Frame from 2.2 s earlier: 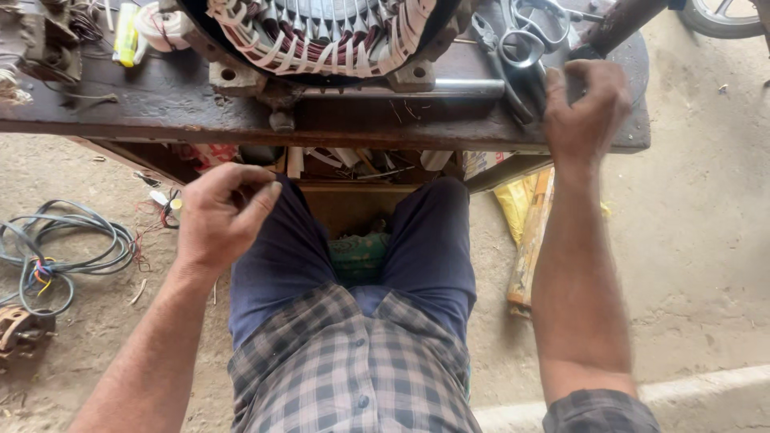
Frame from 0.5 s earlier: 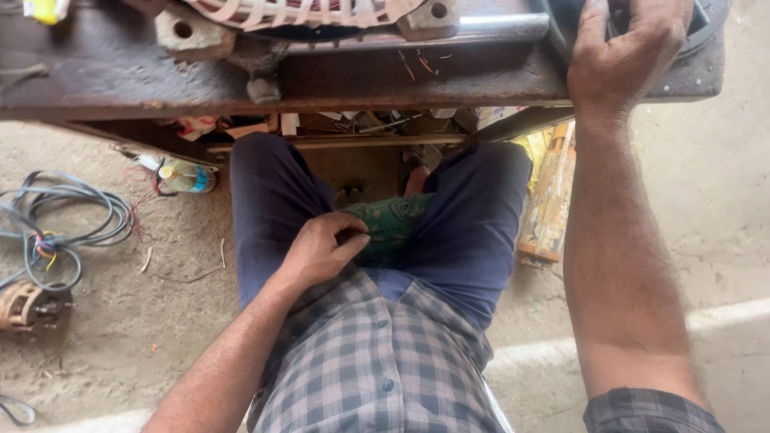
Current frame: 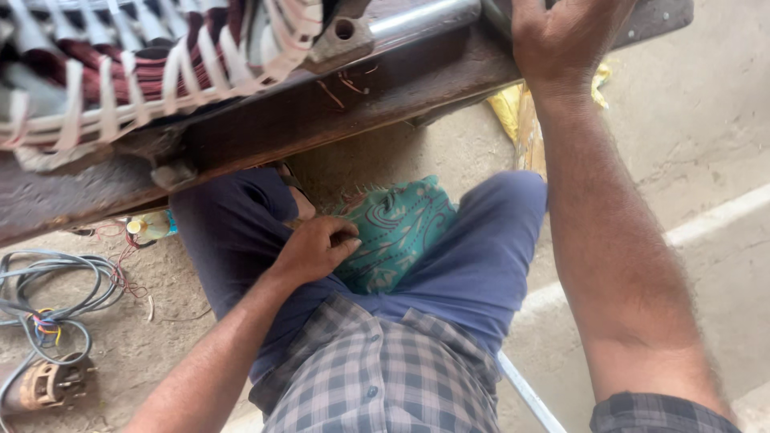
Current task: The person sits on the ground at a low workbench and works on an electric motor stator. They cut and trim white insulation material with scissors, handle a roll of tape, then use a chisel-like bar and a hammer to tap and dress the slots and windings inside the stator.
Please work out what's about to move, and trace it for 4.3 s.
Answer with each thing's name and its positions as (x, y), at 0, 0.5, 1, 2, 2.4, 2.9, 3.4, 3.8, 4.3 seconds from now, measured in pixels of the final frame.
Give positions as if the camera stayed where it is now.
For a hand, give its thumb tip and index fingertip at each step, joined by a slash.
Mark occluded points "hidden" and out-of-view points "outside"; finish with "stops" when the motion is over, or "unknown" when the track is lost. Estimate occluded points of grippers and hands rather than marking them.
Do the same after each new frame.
left hand: (365, 239)/(361, 228) (347, 246)/(342, 226) (350, 180)/(349, 153) (394, 155)/(408, 109) (371, 154)/(383, 115) (408, 118)/(401, 82) (412, 98)/(404, 68) (402, 105)/(391, 82) (396, 120)/(389, 100)

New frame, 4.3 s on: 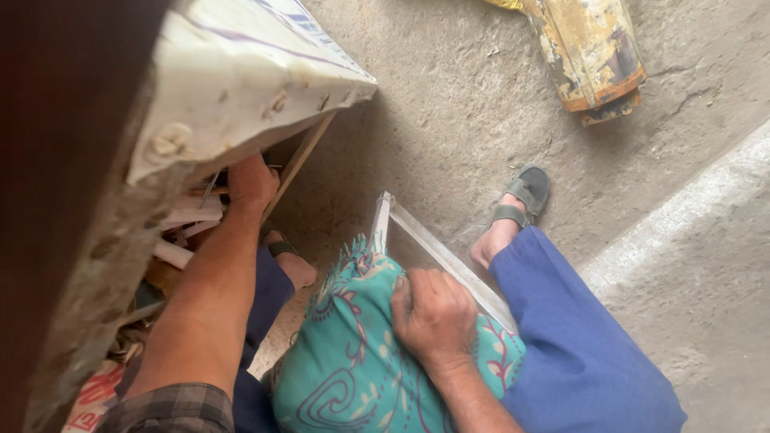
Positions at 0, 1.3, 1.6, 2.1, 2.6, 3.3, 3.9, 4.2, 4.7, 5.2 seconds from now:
flat dark metal bar: hidden hidden (199, 305) hidden hidden outside outside outside outside outside
left hand: (284, 153)/(262, 129) (217, 202)/(206, 209) (221, 297)/(235, 296) (381, 383)/(381, 348) outside outside outside outside outside outside
right hand: (398, 280)/(407, 277) (400, 267)/(415, 270) (393, 257)/(413, 263) (364, 242)/(395, 231) (310, 246)/(339, 225) outside outside outside unknown

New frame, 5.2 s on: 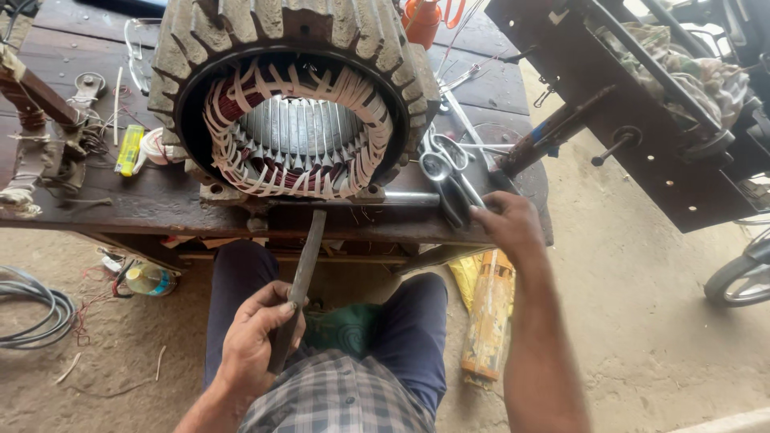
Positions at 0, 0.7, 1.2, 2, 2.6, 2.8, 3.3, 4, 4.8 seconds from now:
flat dark metal bar: (301, 286) (301, 236) (293, 184) (290, 194) (291, 181) (297, 172) (289, 167) (286, 167) (286, 172)
small hammer with steel handle: (457, 176) (475, 241) (329, 189) (311, 167) (315, 165) (322, 155) (303, 154) (314, 154) (306, 168)
left hand: (287, 306)/(298, 302) (299, 265)/(311, 237) (290, 207)/(306, 193) (260, 211)/(290, 206) (272, 190)/(297, 199) (292, 195)/(313, 200) (277, 183)/(299, 195) (274, 182)/(296, 200) (271, 182)/(293, 196)
right hand: (473, 211)/(476, 207) (436, 288)/(431, 280) (359, 247)/(355, 219) (342, 215)/(334, 180) (342, 211)/(339, 170) (341, 206)/(340, 169) (331, 190)/(325, 162) (339, 201)/(335, 169) (344, 206)/(338, 176)

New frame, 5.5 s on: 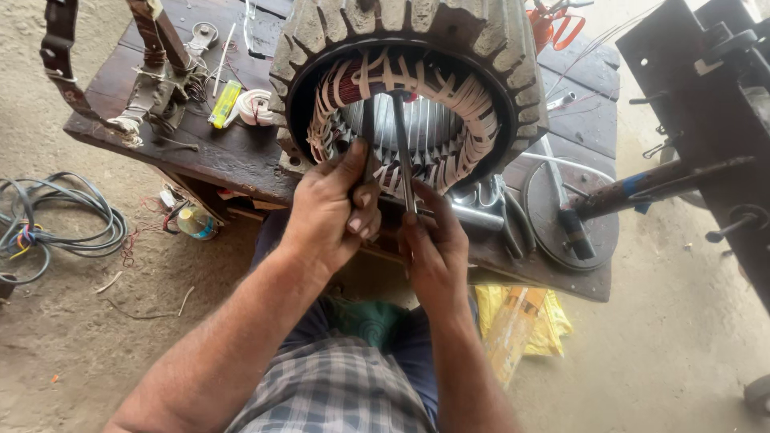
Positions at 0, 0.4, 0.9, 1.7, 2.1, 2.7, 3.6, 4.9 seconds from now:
flat dark metal bar: (367, 150) (363, 155) (358, 156) (357, 156) (372, 159) (352, 154) (384, 156) (342, 156)
small hammer with steel handle: (403, 156) (408, 158) (422, 156) (422, 162) (419, 168) (418, 156) (419, 163) (389, 162)
left hand: (354, 154)/(368, 177) (348, 178)/(360, 201) (346, 169)/(355, 192) (346, 170)/(355, 195) (358, 185)/(367, 207) (339, 164)/(347, 179) (370, 188)/(377, 213) (336, 161)/(344, 179)
right hand: (411, 219)/(416, 185) (408, 225)/(418, 191) (408, 213)/(418, 176) (423, 218)/(428, 182) (397, 229)/(420, 190) (408, 208)/(413, 175) (408, 225)/(421, 193) (381, 221)/(387, 190)

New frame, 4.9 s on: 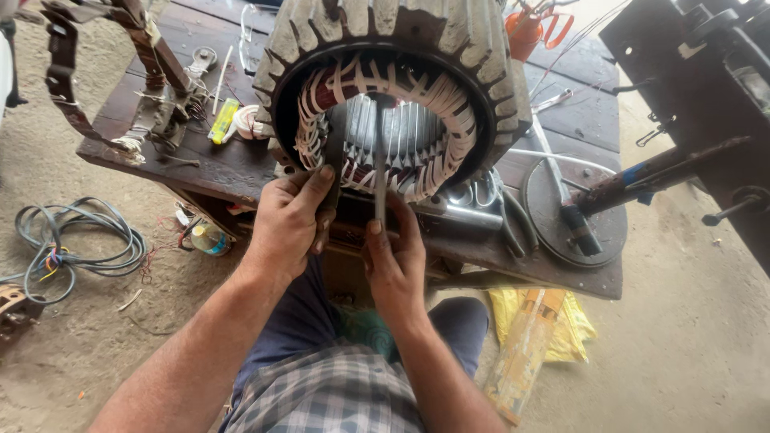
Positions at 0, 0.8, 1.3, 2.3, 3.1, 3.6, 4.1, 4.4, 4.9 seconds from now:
flat dark metal bar: (333, 162) (337, 169) (408, 161) (328, 159) (326, 151) (348, 142) (345, 146) (332, 154) (327, 156)
small hammer with steel handle: (380, 166) (400, 161) (425, 159) (354, 164) (395, 166) (392, 163) (392, 172) (391, 172) (348, 169)
left hand: (327, 168)/(336, 185) (335, 163)/(347, 183) (404, 172)/(417, 190) (312, 170)/(328, 187) (316, 157)/(326, 177) (350, 149)/(357, 162) (342, 168)/(348, 185) (322, 169)/(327, 188) (318, 170)/(322, 185)
right hand: (374, 224)/(381, 195) (387, 209)/(382, 200) (410, 224)/(398, 221) (362, 225)/(372, 185) (383, 221)/(391, 183) (387, 221)/(392, 187) (390, 235)/(397, 199) (380, 236)/(392, 197) (365, 228)/(375, 187)

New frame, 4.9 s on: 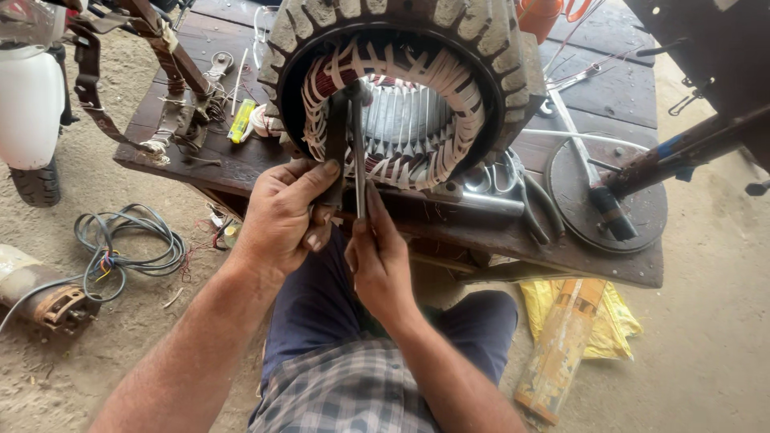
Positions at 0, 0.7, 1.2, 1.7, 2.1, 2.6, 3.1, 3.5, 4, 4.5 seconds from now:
flat dark metal bar: (334, 147) (339, 134) (332, 135) (330, 135) (323, 133) (349, 137) (333, 129) (326, 124) (349, 129) (326, 119)
small hammer with steel handle: (359, 159) (372, 143) (382, 153) (392, 150) (358, 149) (398, 151) (404, 148) (359, 143) (391, 146) (384, 143)
left hand: (326, 160)/(332, 176) (336, 132)/(339, 156) (325, 141)/(333, 158) (325, 140)/(329, 156) (317, 131)/(323, 151) (337, 151)/(341, 172) (329, 133)/(335, 151) (321, 121)/(327, 136) (341, 138)/(344, 153) (322, 116)/(327, 134)
right hand: (377, 218)/(387, 177) (378, 200)/(377, 168) (381, 217)/(386, 180) (376, 208)/(377, 170) (367, 210)/(367, 174) (394, 207)/(391, 173) (390, 205)/(389, 170) (363, 205)/(356, 172) (388, 201)/(383, 167) (374, 196)/(366, 164)

